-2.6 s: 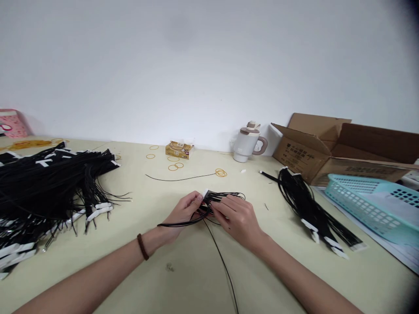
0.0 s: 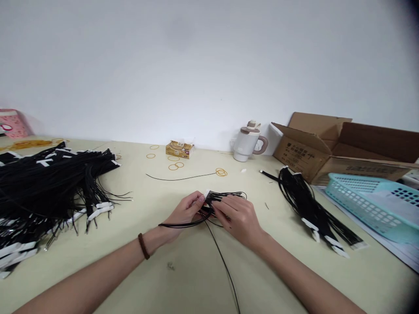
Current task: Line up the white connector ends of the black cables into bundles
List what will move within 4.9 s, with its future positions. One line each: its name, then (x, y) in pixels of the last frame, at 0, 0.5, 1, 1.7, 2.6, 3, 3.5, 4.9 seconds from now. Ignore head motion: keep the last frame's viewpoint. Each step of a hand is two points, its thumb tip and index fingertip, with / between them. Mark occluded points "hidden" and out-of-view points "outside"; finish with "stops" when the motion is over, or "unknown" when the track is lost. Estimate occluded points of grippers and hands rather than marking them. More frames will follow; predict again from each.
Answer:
black cable bundle with white connectors: (211, 201) (211, 202) (211, 202) (212, 203) (211, 203) (211, 202) (212, 201) (201, 195)
left hand: (208, 197)/(205, 207) (209, 197)/(206, 207) (209, 197)/(204, 207) (209, 196)/(202, 207) (208, 197)/(202, 207) (208, 197)/(205, 207) (209, 198)/(208, 207) (193, 189)/(201, 192)
right hand: (217, 206)/(215, 212) (217, 206)/(215, 213) (217, 207)/(215, 212) (217, 207)/(215, 213) (216, 207)/(215, 213) (218, 206)/(215, 211) (218, 206)/(215, 213) (222, 198)/(224, 178)

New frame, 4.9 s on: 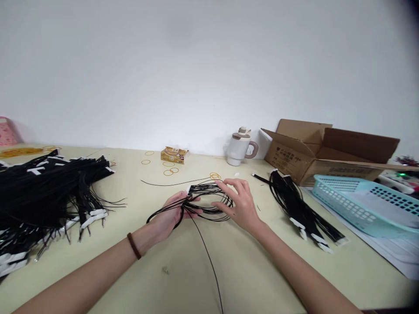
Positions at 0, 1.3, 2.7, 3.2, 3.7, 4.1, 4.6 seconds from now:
black cable bundle with white connectors: (195, 199) (202, 198) (194, 198) (202, 198) (201, 199) (202, 198) (206, 200)
left hand: (187, 194)/(194, 196) (197, 199)/(199, 202) (190, 196)/(193, 198) (195, 197)/(203, 197) (195, 193)/(204, 195) (197, 197)/(198, 208) (201, 201)/(202, 212)
right hand: (215, 201)/(216, 182) (201, 218)/(192, 218) (246, 174)/(240, 181) (211, 207)/(208, 205) (214, 206)/(210, 206) (213, 202)/(210, 205) (210, 205)/(207, 209)

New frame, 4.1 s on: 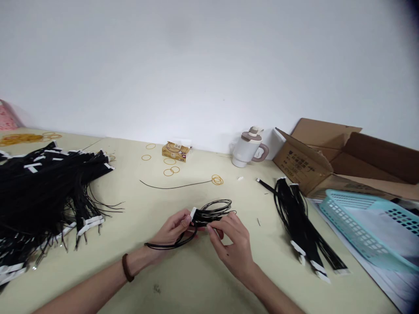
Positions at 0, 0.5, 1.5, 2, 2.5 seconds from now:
black cable bundle with white connectors: (200, 219) (204, 221) (234, 268) (256, 277) (263, 277)
left hand: (195, 218)/(195, 226) (199, 222)/(199, 230) (197, 267)/(202, 258) (201, 280)/(220, 277) (200, 271)/(221, 270)
right hand: (211, 226)/(208, 230) (208, 229)/(205, 232) (291, 222)/(285, 215) (363, 277)/(359, 259) (401, 308)/(389, 279)

